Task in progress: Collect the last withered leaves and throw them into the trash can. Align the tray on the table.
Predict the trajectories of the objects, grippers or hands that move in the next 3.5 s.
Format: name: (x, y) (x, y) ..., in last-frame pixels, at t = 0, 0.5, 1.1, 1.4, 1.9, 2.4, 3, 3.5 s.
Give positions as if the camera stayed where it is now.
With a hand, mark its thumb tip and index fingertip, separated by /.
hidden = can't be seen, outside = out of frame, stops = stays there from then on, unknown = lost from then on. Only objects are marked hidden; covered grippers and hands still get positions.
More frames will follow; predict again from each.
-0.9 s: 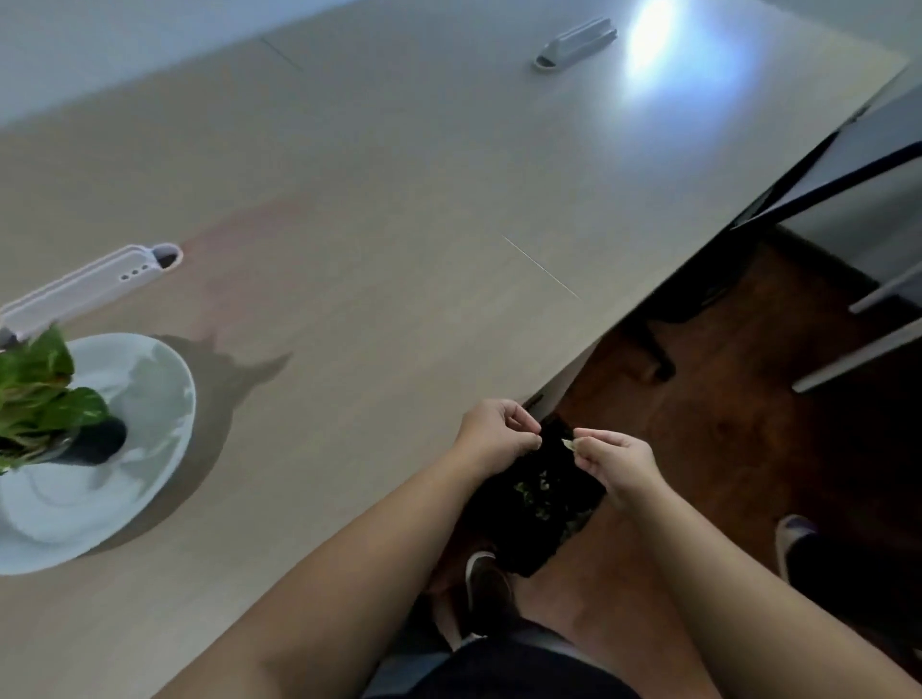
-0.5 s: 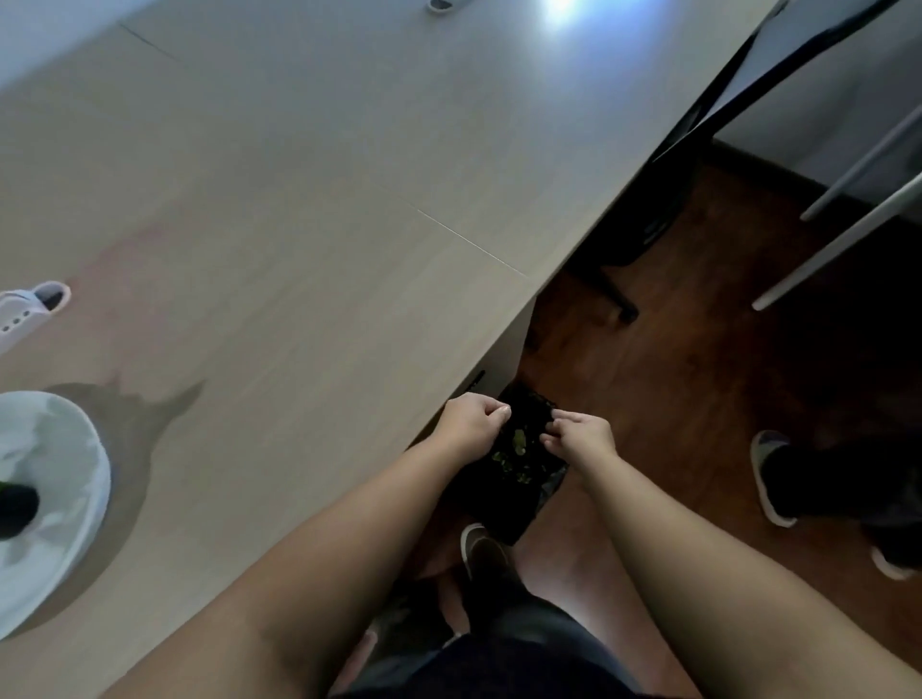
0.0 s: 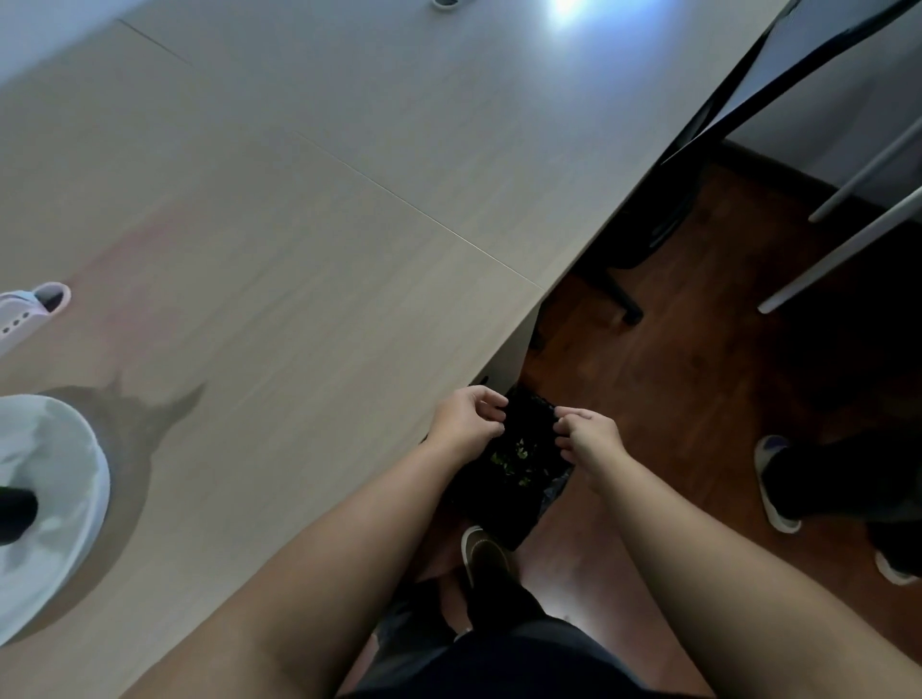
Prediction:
round white tray: (32, 502) (32, 502) (32, 502) (32, 502) (34, 520) (47, 483) (44, 438) (39, 433)
green plant in black pot: (13, 513) (13, 513) (13, 513) (13, 513) outside (16, 435) (10, 390) (5, 389)
left hand: (500, 432)/(508, 412) (466, 388)/(466, 403) (176, 507)/(188, 533) (23, 636)/(54, 644) outside outside outside outside
right hand: (564, 424)/(552, 410) (515, 396)/(512, 388) (232, 447)/(236, 456) (164, 495)/(164, 507) (77, 525)/(98, 527) (95, 489)/(106, 493) (89, 428)/(100, 437) (83, 424)/(100, 429)

